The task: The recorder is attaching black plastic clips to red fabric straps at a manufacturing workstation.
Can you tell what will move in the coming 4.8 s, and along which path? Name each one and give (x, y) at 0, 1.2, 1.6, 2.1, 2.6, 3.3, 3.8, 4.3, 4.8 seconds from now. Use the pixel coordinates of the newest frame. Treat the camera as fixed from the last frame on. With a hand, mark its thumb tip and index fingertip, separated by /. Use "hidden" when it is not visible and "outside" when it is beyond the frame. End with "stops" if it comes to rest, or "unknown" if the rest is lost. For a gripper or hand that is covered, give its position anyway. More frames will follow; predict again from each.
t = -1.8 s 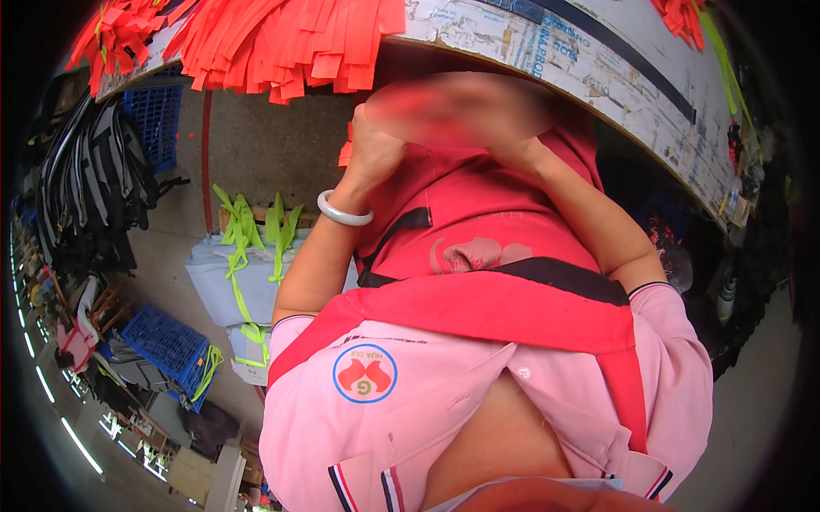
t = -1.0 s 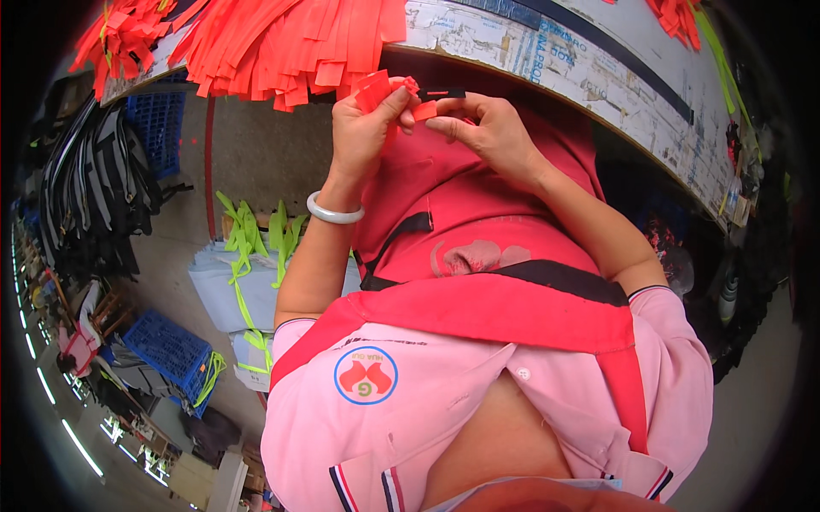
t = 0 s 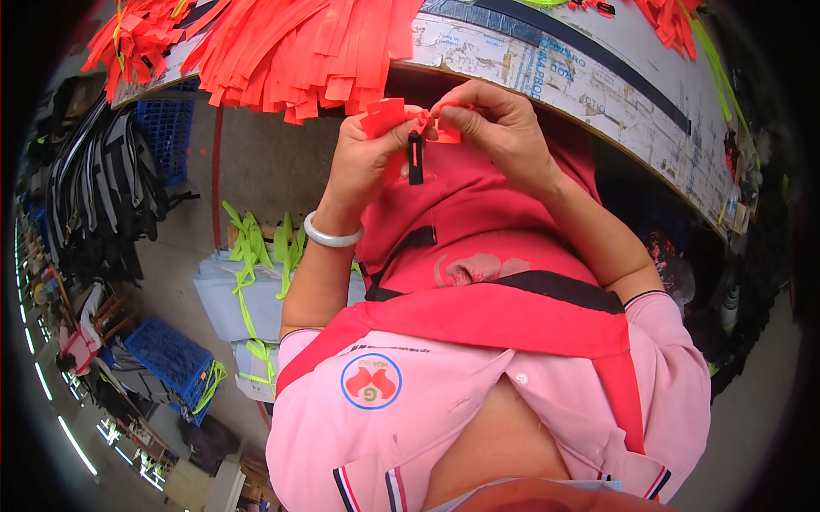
red fabric strap: (416, 122) (405, 126) (401, 125) (408, 126) (408, 135) (409, 140) (400, 129) (400, 134) (406, 136)
black plastic clip: (415, 157) (417, 156) (441, 150) (443, 155) (436, 165) (432, 170) (429, 158) (431, 163) (445, 156)
left hand: (409, 117)/(424, 111) (414, 124)/(426, 123) (417, 125)/(427, 122) (427, 135)/(433, 129) (429, 145)/(437, 133) (431, 145)/(439, 133) (419, 132)/(427, 132) (416, 136)/(423, 144) (425, 147)/(430, 138)
right hand: (452, 110)/(440, 110) (439, 131)/(444, 137) (439, 127)/(442, 134) (435, 138)/(437, 122) (434, 143)/(438, 130) (433, 147)/(436, 132) (439, 134)/(439, 131) (437, 140)/(438, 140) (437, 137)/(435, 133)

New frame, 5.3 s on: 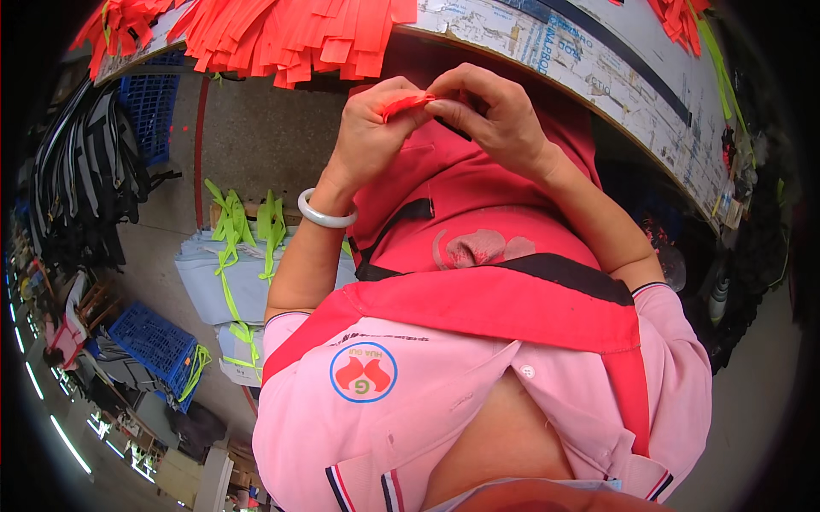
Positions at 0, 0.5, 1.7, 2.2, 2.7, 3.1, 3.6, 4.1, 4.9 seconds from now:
black plastic clip: (454, 128) (432, 129) (431, 134) (430, 137) (430, 139) (431, 134) stops
left hand: (430, 112)/(436, 104) (423, 100)/(430, 99) (413, 101)/(422, 99) (412, 103)/(422, 104) (414, 105)/(424, 108) (421, 116)/(424, 106) (421, 116)/(427, 106) (421, 118)/(431, 104) (427, 111)/(437, 99)

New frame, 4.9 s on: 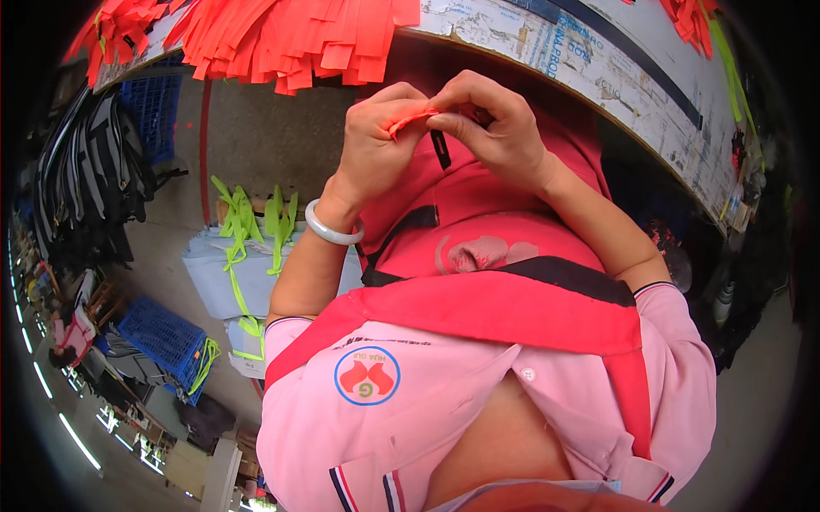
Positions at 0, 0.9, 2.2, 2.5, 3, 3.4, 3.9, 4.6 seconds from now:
red fabric strap: (413, 118) (413, 113) outside outside (411, 31) stops
black plastic clip: (441, 147) (427, 145) (370, 32) hidden hidden hidden hidden hidden
red fabric strap: hidden hidden (322, 119) (353, 99) (400, 101) (419, 84) (423, 116) (428, 123)
left hand: (430, 121)/(441, 109) (423, 118)/(435, 110) (357, 104)/(364, 95) (398, 95)/(403, 81) (440, 118)/(439, 82) (407, 78)/(413, 82) (437, 102)/(436, 105) (445, 104)/(450, 99)
right hand: (436, 122)/(438, 111) (432, 111)/(435, 99) outside/(368, 5) outside (417, 108)/(410, 99) (443, 67)/(444, 73) (452, 105)/(451, 105) (486, 82)/(459, 77)

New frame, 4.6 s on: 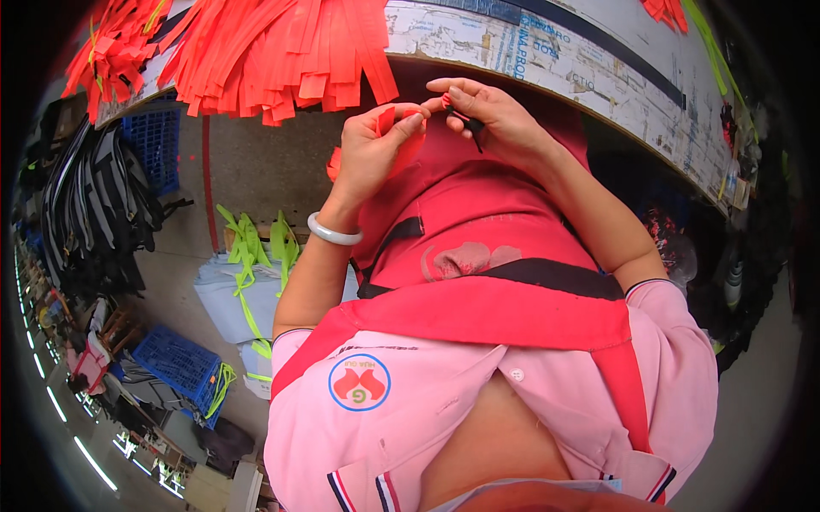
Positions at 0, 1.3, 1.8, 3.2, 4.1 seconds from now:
black plastic clip: (470, 125) (461, 116) (469, 121) (409, 157) (417, 166)
left hand: (418, 118)/(424, 112) (418, 118)/(422, 109) (424, 128)/(430, 120) (401, 124)/(412, 118) (402, 132)/(411, 133)
right hand: (455, 91)/(431, 90) (439, 117)/(437, 109) (439, 121)/(438, 109) (428, 128)/(429, 128) (426, 143)/(432, 146)

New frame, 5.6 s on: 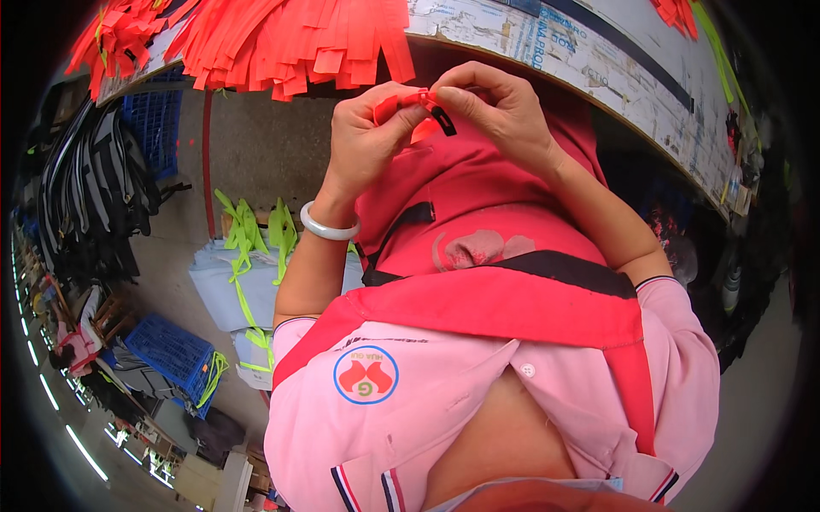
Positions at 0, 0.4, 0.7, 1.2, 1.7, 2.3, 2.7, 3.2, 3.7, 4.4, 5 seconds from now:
red fabric strap: (405, 102) (404, 109) (406, 109) (402, 117) (408, 112) (418, 115) (425, 111) (481, 121) (482, 119) (452, 98) (398, 23)
black plastic clip: (442, 120) (433, 132) (432, 131) (433, 139) (434, 139) (436, 145) (444, 132) (507, 83) (506, 84) hidden hidden
red fabric strap: hidden hidden hidden hidden hidden hidden hidden hidden hidden (415, 78) (379, 99)
left hand: (423, 108)/(429, 100) (422, 114)/(428, 101) (425, 115)/(430, 102) (420, 123)/(430, 111) (428, 116)/(435, 107) (435, 121)/(443, 112) (436, 107)/(440, 102) (494, 66)/(505, 68) (491, 62)/(500, 63) (450, 71)/(452, 69) (421, 97)/(397, 49)
right hand: (441, 97)/(436, 90) (432, 117)/(436, 100) (434, 116)/(438, 100) (429, 122)/(430, 108) (432, 118)/(432, 105) (440, 119)/(443, 108) (451, 100)/(451, 97) (503, 55)/(510, 60) (502, 50)/(508, 55) (450, 124)/(445, 112) (385, 3)/(379, 2)

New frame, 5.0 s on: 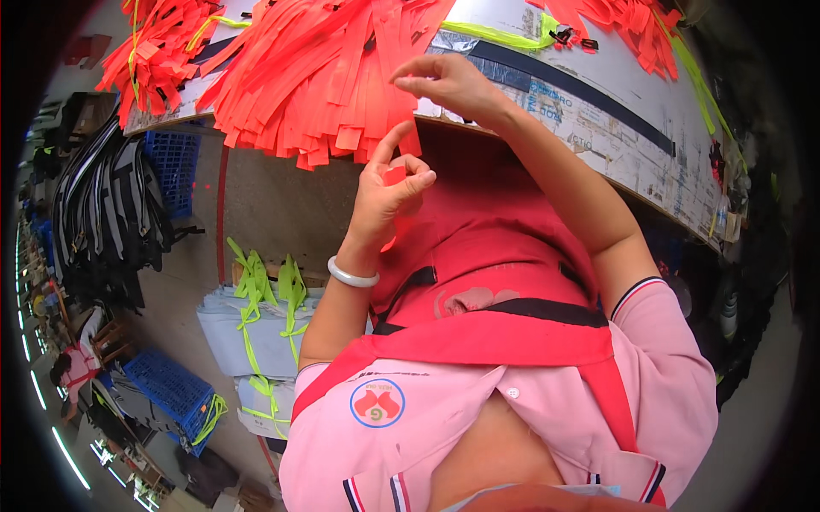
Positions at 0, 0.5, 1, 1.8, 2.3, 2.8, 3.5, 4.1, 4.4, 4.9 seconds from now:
red fabric strap: (395, 177) (431, 165) (450, 184) (434, 184) (443, 187) (444, 189) (433, 181) (436, 189) (436, 190) (449, 180)
black plastic clip: hidden hidden (493, 211) (488, 186) (477, 178) (445, 158) (478, 158) (481, 175) (482, 184) (484, 198)
left hand: (431, 178)/(411, 129) (443, 170)/(435, 143) (452, 173)/(448, 175) (430, 160)/(435, 161) (447, 167)/(453, 165) (449, 172)/(454, 169) (438, 170)/(443, 165) (457, 180)/(465, 177) stops
right hand: (402, 85)/(396, 81) (446, 164)/(444, 163) (462, 174)/(460, 182) (471, 162)/(459, 151) (478, 153)/(467, 155) (480, 154)/(466, 153) (487, 155)/(477, 155) (474, 164)/(469, 160) (474, 167)/(471, 165) (470, 167)/(464, 168)

